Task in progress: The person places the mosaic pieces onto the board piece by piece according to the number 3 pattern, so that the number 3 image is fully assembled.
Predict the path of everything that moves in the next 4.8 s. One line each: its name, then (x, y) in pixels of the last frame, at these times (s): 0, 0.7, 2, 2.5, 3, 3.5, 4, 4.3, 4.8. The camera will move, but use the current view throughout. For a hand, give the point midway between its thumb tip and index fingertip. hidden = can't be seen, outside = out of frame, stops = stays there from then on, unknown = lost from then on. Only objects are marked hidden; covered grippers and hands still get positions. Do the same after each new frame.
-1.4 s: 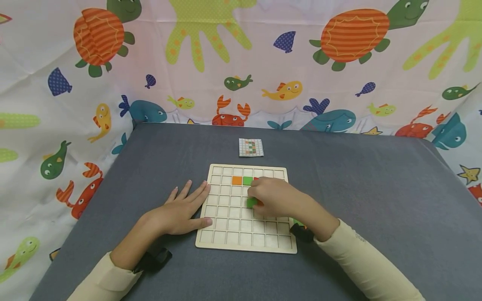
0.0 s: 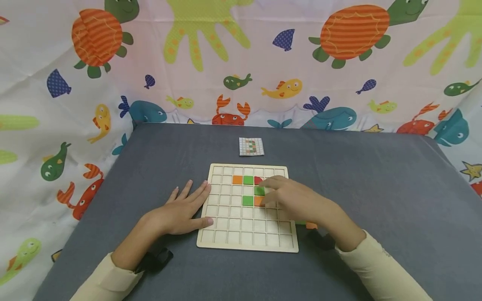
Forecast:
green square tile: hidden (298, 209) (297, 209) (294, 218) (288, 220) (278, 221) (263, 220) (259, 216) (259, 213)
right hand: (268, 202) (306, 204) (304, 209) (303, 216) (293, 222) (288, 221) (271, 222) (268, 220) (271, 218)

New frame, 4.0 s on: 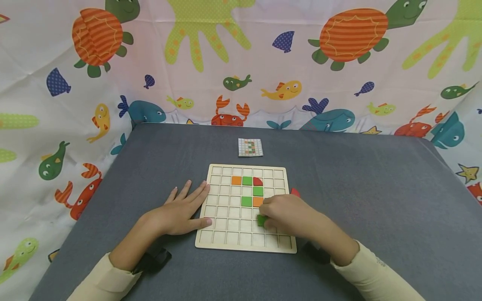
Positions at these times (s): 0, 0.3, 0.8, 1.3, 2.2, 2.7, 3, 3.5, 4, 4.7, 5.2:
red quarter-circle tile: (295, 193) (295, 193) (295, 193) (295, 195) (295, 198) (296, 204) (296, 214) (291, 229) (283, 234) (276, 234) (269, 233)
right hand: (270, 222) (267, 220) (270, 218) (287, 201) (295, 202) (298, 208) (297, 218) (293, 231) (287, 236) (280, 235) (271, 237)

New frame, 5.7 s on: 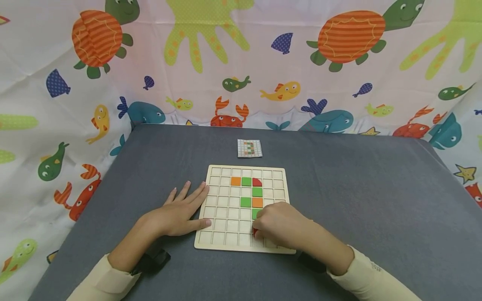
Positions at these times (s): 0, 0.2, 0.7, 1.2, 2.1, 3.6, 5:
green square tile: (298, 227) (298, 227) (298, 227) (298, 227) (298, 227) (270, 229) (243, 239)
right hand: (261, 233) (262, 231) (265, 231) (270, 233) (301, 218) (277, 231) (253, 239)

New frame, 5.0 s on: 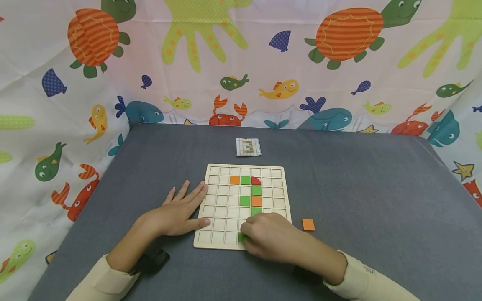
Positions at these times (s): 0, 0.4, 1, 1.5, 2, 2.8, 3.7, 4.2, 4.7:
green square tile: (242, 237) (243, 232) (243, 229) (241, 225) stops
orange square tile: (308, 225) (308, 225) (308, 225) (308, 225) (308, 225) (308, 225) (305, 225) (290, 221) (266, 222)
right hand: (252, 238) (253, 230) (250, 232) (249, 229) (248, 228) (256, 229) (301, 225) (287, 223) (265, 223)

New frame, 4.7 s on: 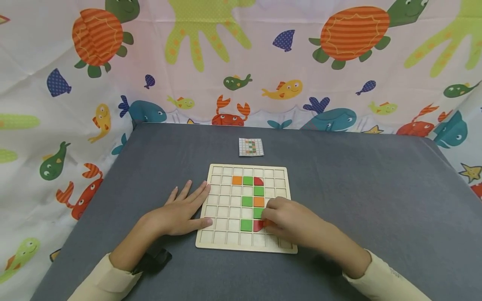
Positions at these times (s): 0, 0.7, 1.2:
orange square tile: (268, 223) (246, 226) (236, 226)
right hand: (268, 224) (249, 228) (239, 226)

